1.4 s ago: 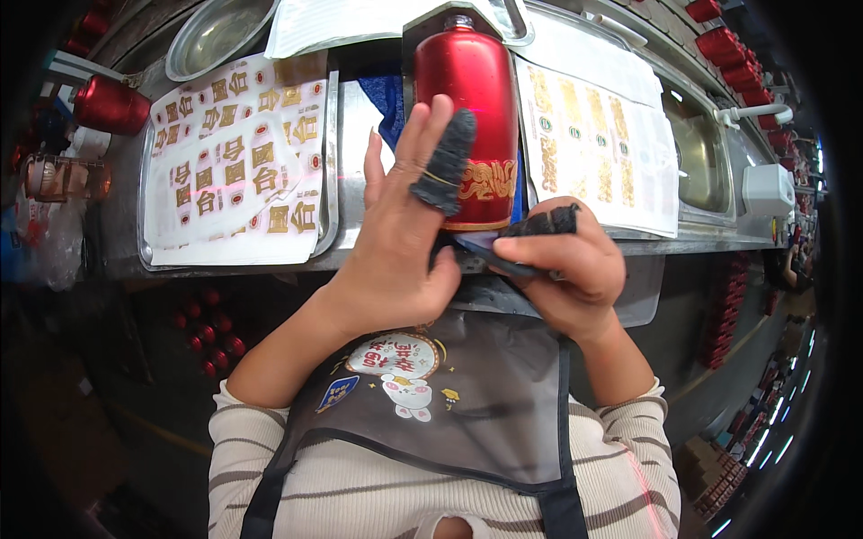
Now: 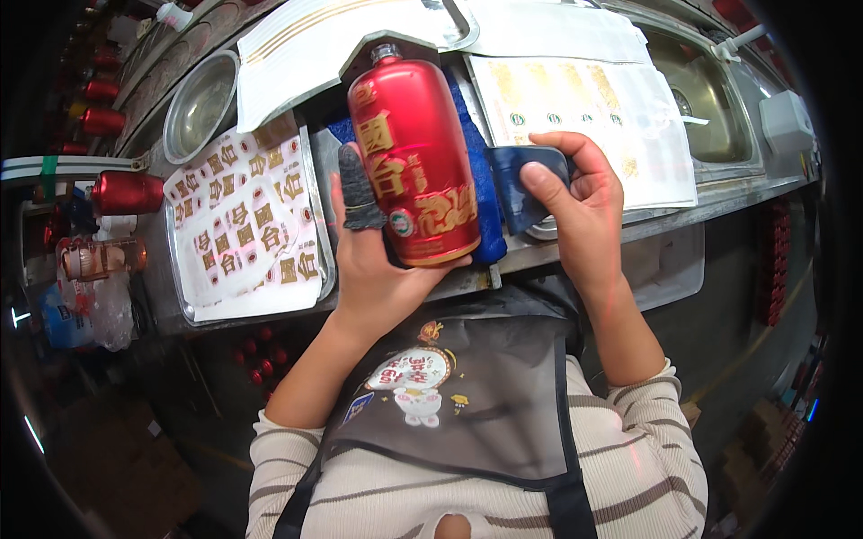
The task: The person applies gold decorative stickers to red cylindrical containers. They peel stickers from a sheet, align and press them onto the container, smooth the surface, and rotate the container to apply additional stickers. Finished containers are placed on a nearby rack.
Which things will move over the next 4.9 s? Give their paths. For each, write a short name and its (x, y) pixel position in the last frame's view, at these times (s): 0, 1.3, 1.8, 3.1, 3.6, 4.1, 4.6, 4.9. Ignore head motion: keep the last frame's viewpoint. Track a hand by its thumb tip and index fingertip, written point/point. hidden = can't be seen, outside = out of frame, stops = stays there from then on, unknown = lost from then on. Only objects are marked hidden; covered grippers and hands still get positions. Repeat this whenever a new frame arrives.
red bottle with gold decals: (413, 159) (427, 155) (427, 154) (414, 158) (412, 154) (413, 162) (437, 192) (273, 388)
blue squeegee card: (526, 185) (520, 209) (519, 220) (486, 195) (457, 226) (485, 223) (513, 220) (466, 164)
left hand: (468, 258)/(391, 163) (455, 245)/(380, 166) (452, 242)/(392, 175) (448, 240)/(419, 162) (469, 268)/(404, 158) (358, 74)/(355, 89) (348, 101)/(341, 98) (235, 389)/(233, 384)
right hand: (526, 178)/(525, 151) (504, 192)/(513, 175) (513, 195)/(526, 176) (490, 234)/(467, 210) (482, 267)/(452, 247) (544, 201)/(548, 179) (483, 272)/(463, 172) (346, 307)/(274, 342)

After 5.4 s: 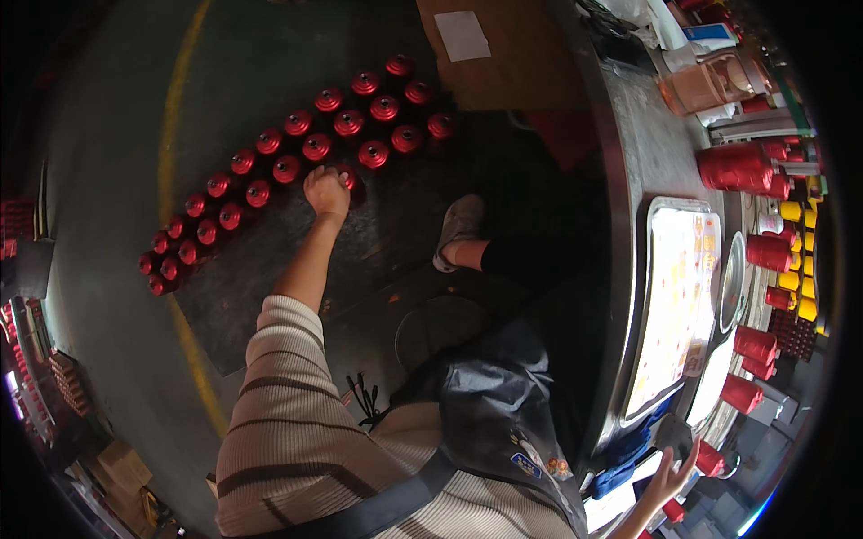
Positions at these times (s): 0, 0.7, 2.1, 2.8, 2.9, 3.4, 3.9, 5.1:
blue squeegee card: (673, 435) (608, 530) (645, 459) (620, 532) outside outside outside (640, 514)
plain red bottle: (735, 168) (735, 168) (735, 168) (735, 168) (735, 168) (735, 168) (735, 168) (747, 393)
white backing sheet: hidden hidden (639, 486) (645, 520) (640, 530) outside (444, 516) hidden
left hand: (345, 174)/(335, 176) (343, 169)/(331, 176) (721, 387)/(737, 368) (720, 390)/(731, 378) (719, 384)/(729, 371) (718, 368)/(726, 359) (701, 376)/(711, 363) (766, 401)/(784, 362)
right hand: (672, 449)/(699, 435) (637, 514)/(647, 512) (666, 456)/(663, 451) outside outside outside outside (638, 493)/(672, 492)

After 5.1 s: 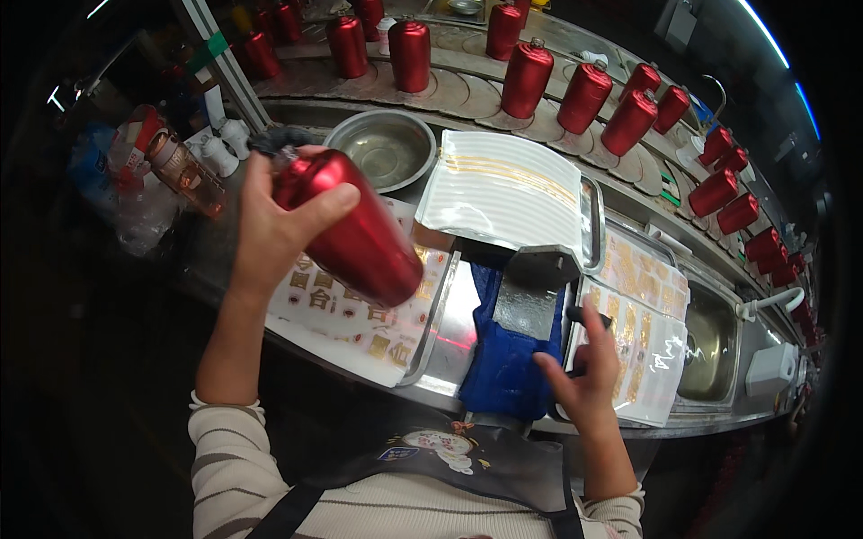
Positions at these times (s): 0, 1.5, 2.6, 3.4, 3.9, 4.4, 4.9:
blue squeegee card: (577, 367) (560, 413) (622, 138) (589, 112) (538, 90) (578, 109) (577, 117)
plain red bottle: (351, 226) (493, 322) (487, 326) stops
plain red bottle: hidden (608, 114) (504, 79) (257, 162) stops
plain red bottle: hidden hidden (604, 113) (610, 133) (527, 81) (570, 92) (568, 102)
left hand: (351, 190)/(317, 148) (514, 279)/(476, 226) (520, 39)/(505, 42) (240, 132)/(233, 138) (243, 132)/(239, 140) (240, 132)/(236, 139) (374, 54)/(348, 46)
right hand: (541, 356)/(579, 301) (535, 388)/(549, 327) (603, 102)/(635, 96) (571, 67)/(608, 42) (514, 62)/(555, 59) (561, 77)/(597, 73) (558, 77)/(597, 83)

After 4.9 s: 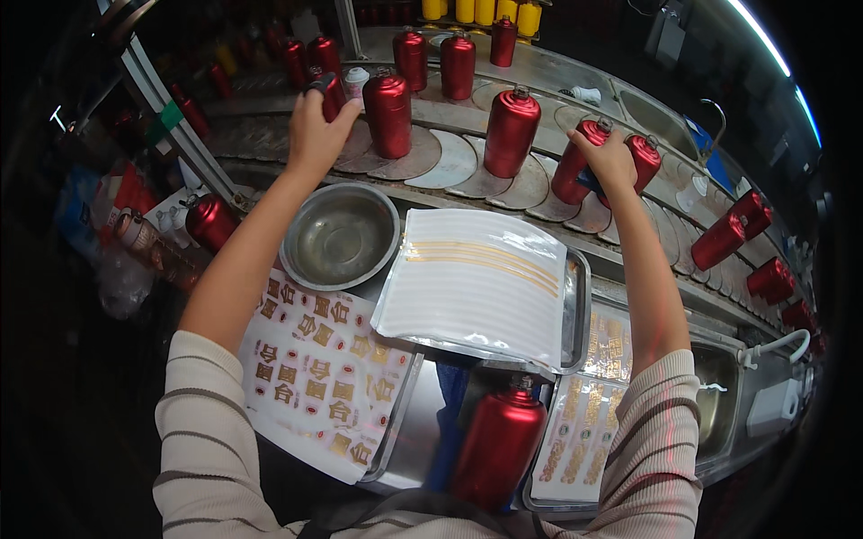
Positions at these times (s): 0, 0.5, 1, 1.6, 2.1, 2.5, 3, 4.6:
blue squeegee card: (589, 179) (634, 203) (667, 226) (660, 303) (636, 394) (611, 415) (604, 434) (637, 377)
plain red bottle: (580, 162) (621, 179) (654, 202) (497, 235) hidden hidden hidden hidden
plain red bottle: (511, 132) (441, 125) (493, 129) (282, 250) (179, 282) stops
thin gold sticker strip: hidden hidden hidden hidden (481, 253) (481, 253) (482, 258) (594, 291)
left hand: (360, 102)/(330, 90) (450, 77)/(435, 81) (510, 107)/(476, 83) (349, 261)/(254, 181) (189, 262)/(148, 268) (380, 240)/(358, 230) (418, 231)/(388, 206) (606, 298)/(617, 259)
right hand: (572, 134)/(610, 138) (619, 157)/(651, 161) (657, 183)/(688, 184) (470, 365)/(512, 180) (669, 366)/(641, 366) (636, 392)/(620, 382) (626, 413)/(614, 405) (604, 339)/(595, 324)

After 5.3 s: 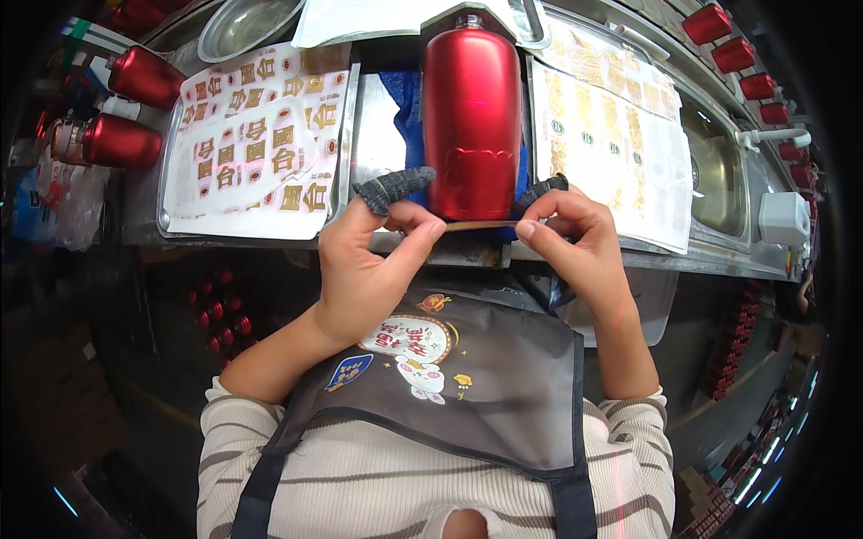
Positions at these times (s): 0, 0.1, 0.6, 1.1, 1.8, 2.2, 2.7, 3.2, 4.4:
blue squeegee card: (556, 287) (556, 285) (557, 276) (557, 279) (532, 275) (536, 276) (541, 276) (547, 275) (545, 270)
thin gold sticker strip: (480, 225) (483, 217) (487, 210) (494, 211) (470, 208) (492, 204) (474, 203) (488, 207) (475, 204)
left hand: (433, 227)/(426, 189) (437, 219)/(428, 180) (441, 204)/(418, 141) unknown
right hand: (521, 230)/(527, 229) (522, 226)/(527, 228) (531, 214)/(535, 222) (532, 217)/(536, 225) (494, 208)/(519, 218) (512, 204)/(518, 214) (511, 210)/(512, 212) (520, 210)/(520, 214) (517, 207)/(517, 211)

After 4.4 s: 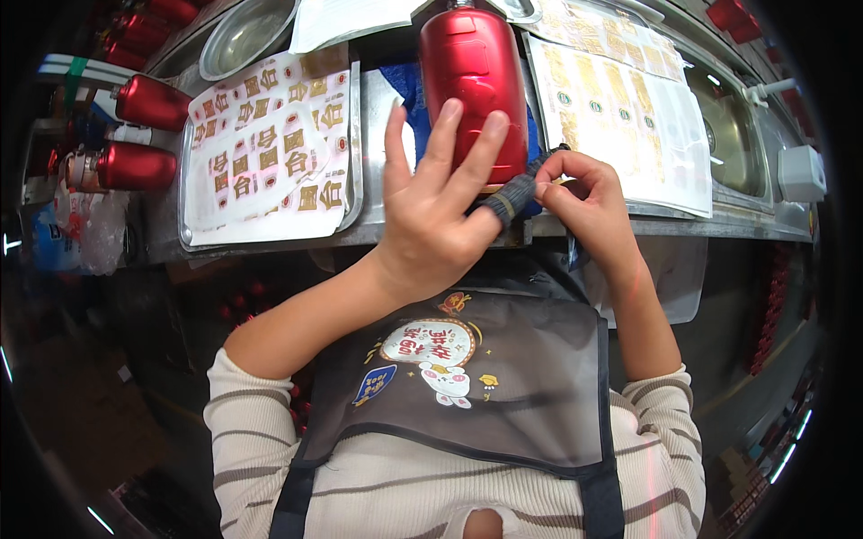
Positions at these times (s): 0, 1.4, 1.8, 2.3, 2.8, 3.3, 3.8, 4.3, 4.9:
blue squeegee card: (572, 249) (572, 256) (572, 250) (570, 253) (571, 247) (564, 250) (526, 263) (544, 266) hidden
left hand: (489, 204)/(498, 182) (451, 229)/(442, 188) (476, 209)/(479, 194) (457, 218)/(444, 173) (477, 209)/(480, 200) (457, 219)/(442, 175) (451, 224)/(452, 192) (480, 196)/(482, 145) (462, 188)/(432, 119)
right hand: (536, 186)/(536, 190) (536, 190)/(535, 193) (538, 186)/(538, 190) (534, 192)/(535, 195) (539, 187)/(540, 191) (527, 189)/(535, 190) (485, 188)/(532, 175) (525, 188)/(528, 175) (478, 187)/(526, 150)

